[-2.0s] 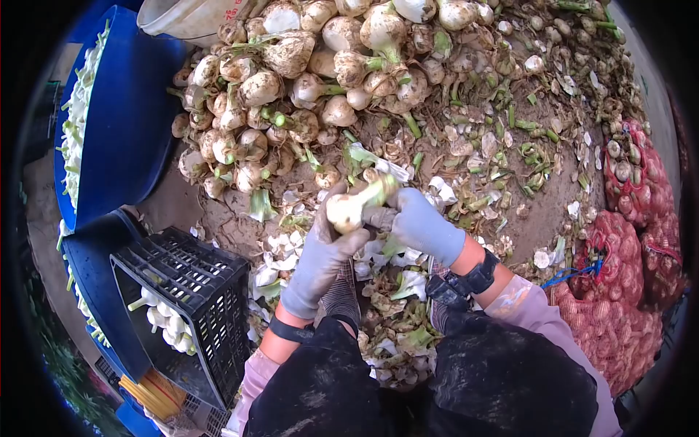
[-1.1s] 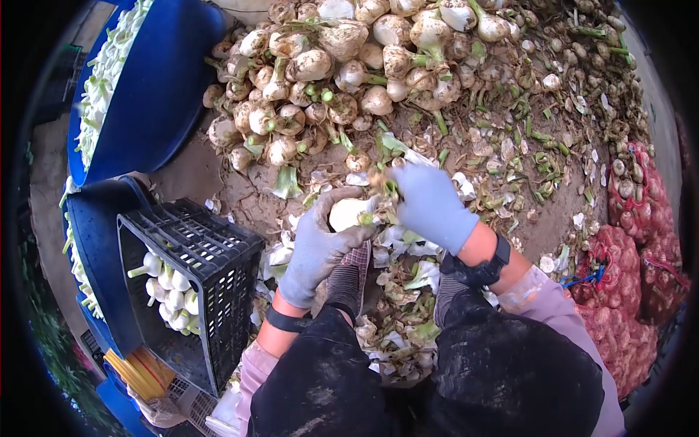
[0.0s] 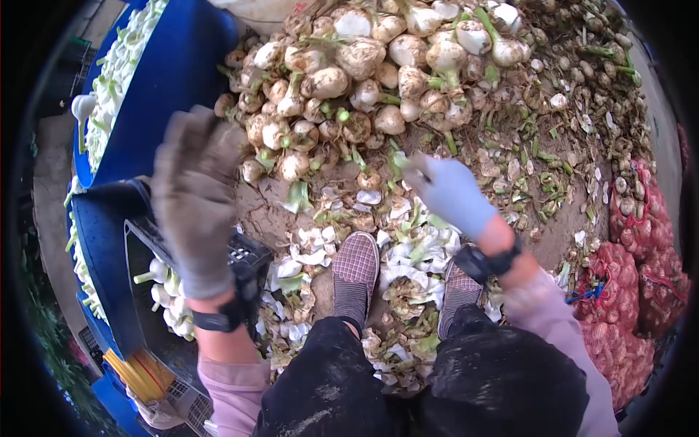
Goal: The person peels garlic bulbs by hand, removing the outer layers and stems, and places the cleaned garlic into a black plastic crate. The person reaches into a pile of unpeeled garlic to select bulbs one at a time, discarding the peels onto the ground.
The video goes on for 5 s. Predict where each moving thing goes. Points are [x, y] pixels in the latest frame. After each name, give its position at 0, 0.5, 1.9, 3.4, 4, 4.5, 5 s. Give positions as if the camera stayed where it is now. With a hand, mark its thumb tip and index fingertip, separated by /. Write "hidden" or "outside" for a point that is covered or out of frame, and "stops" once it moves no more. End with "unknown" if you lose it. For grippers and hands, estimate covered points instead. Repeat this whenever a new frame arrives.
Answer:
small garlic bulb: [369, 179] [373, 212] [359, 224] hidden hidden hidden hidden
small garlic bulb with thin stem: hidden hidden hidden [355, 165] [381, 208] [380, 214] [368, 218]
left hand: [188, 157]/[196, 119] [377, 226]/[366, 196] [357, 201]/[366, 200] [348, 194]/[343, 179] [395, 218]/[380, 186] [386, 222]/[379, 197] [350, 205]/[372, 196]
right hand: [407, 195]/[398, 176] [383, 204]/[384, 221] [397, 218]/[397, 212] [382, 163]/[368, 146] [388, 200]/[382, 201] [393, 205]/[384, 202] [396, 214]/[390, 198]

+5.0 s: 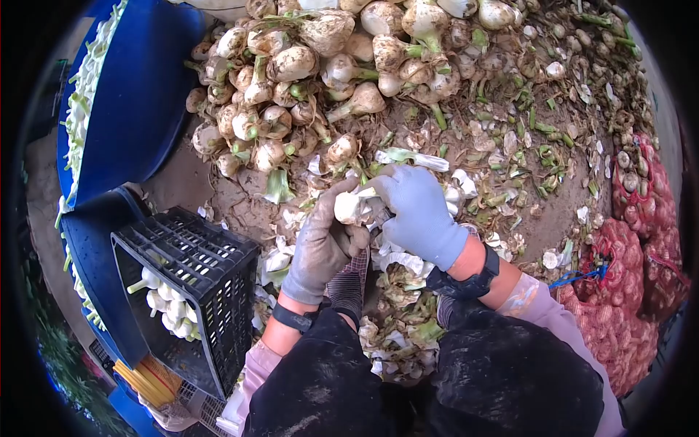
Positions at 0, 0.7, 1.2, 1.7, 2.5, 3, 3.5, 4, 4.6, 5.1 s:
small garlic bulb with thin stem: [347, 208] [346, 202] [339, 231] [331, 205] hidden hidden hidden hidden hidden hidden
dirt-streaked garlic bulb: [342, 149] [342, 149] [342, 149] [342, 149] [342, 149] [355, 200] [362, 200] [359, 205] [352, 197] [285, 204]
left hand: [326, 196]/[352, 182] [346, 207]/[334, 181] [327, 207]/[344, 200] [315, 193]/[324, 178] [286, 169]/[280, 142] [373, 217]/[349, 172] [381, 224]/[361, 175] [349, 203]/[351, 174] [343, 188]/[332, 163] [290, 201]/[297, 180]
right hand: [378, 200]/[371, 183] [369, 216]/[373, 207] [392, 230]/[393, 226] [358, 199]/[355, 191] [371, 179]/[365, 171] [367, 191]/[379, 194] [380, 197]/[384, 217] [395, 212]/[395, 194] [377, 212]/[371, 205] [417, 277]/[409, 270]

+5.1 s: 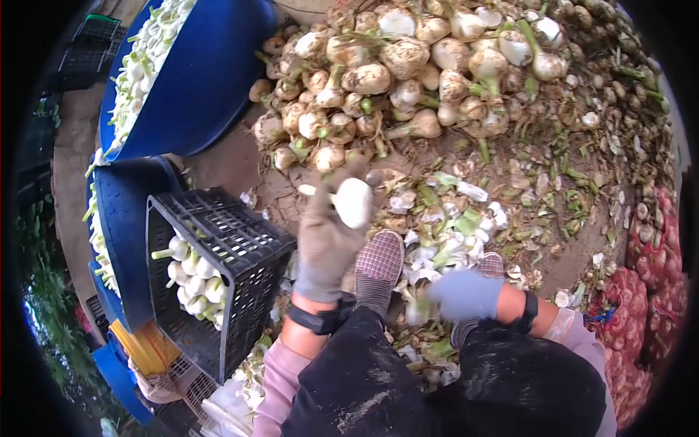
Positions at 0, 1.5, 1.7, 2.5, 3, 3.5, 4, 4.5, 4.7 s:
brown-skinned garlic bulb: hidden [491, 125] [457, 205] [432, 204] [435, 207] [438, 206] [425, 199] [434, 223] [431, 225]
left hand: [356, 201]/[364, 183] [481, 158]/[465, 124] [465, 229]/[463, 183] [439, 210]/[437, 182] [445, 229]/[435, 184] [434, 199]/[447, 190] [428, 213]/[411, 176] [449, 240]/[438, 199] [439, 242]/[431, 195]
right hand: [445, 293]/[438, 286] [506, 138]/[497, 92] [475, 197]/[468, 178] [459, 213]/[463, 212] [457, 206]/[448, 218] [461, 216]/[463, 210] [461, 218]/[451, 209] [472, 202]/[472, 194] [451, 226]/[454, 210]

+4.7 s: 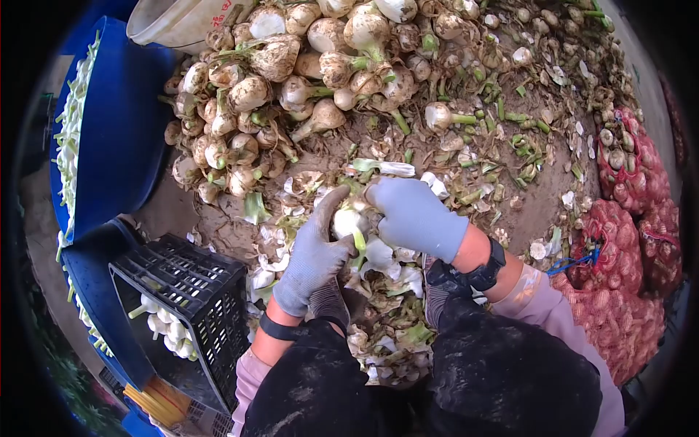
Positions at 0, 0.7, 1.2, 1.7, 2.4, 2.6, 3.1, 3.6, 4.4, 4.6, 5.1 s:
brown-skinned garlic bulb: [348, 222] [323, 211] [337, 203] [109, 189] hidden hidden hidden hidden hidden hidden hidden
garlic bulb with long green stem: [438, 116] [438, 116] [438, 116] [438, 116] [431, 123] [369, 196] [354, 206] [328, 207] [280, 218] [270, 244] hidden
left hand: [362, 236]/[343, 189] [300, 202]/[319, 180] [333, 204]/[338, 187] [110, 223]/[127, 162] [359, 183]/[349, 157] [383, 198]/[373, 157] [359, 213]/[348, 174] [328, 212]/[320, 188] [246, 229]/[261, 210] [211, 268]/[223, 250] [207, 331]/[180, 318]
right hand: [370, 218]/[370, 199] [417, 183]/[424, 170] [358, 211]/[361, 200] [433, 174]/[437, 160] [457, 136]/[447, 118] [398, 174]/[389, 159] [379, 198]/[373, 194] [356, 216]/[347, 212] [390, 308]/[382, 305] [377, 229]/[353, 209] [283, 186]/[270, 174]

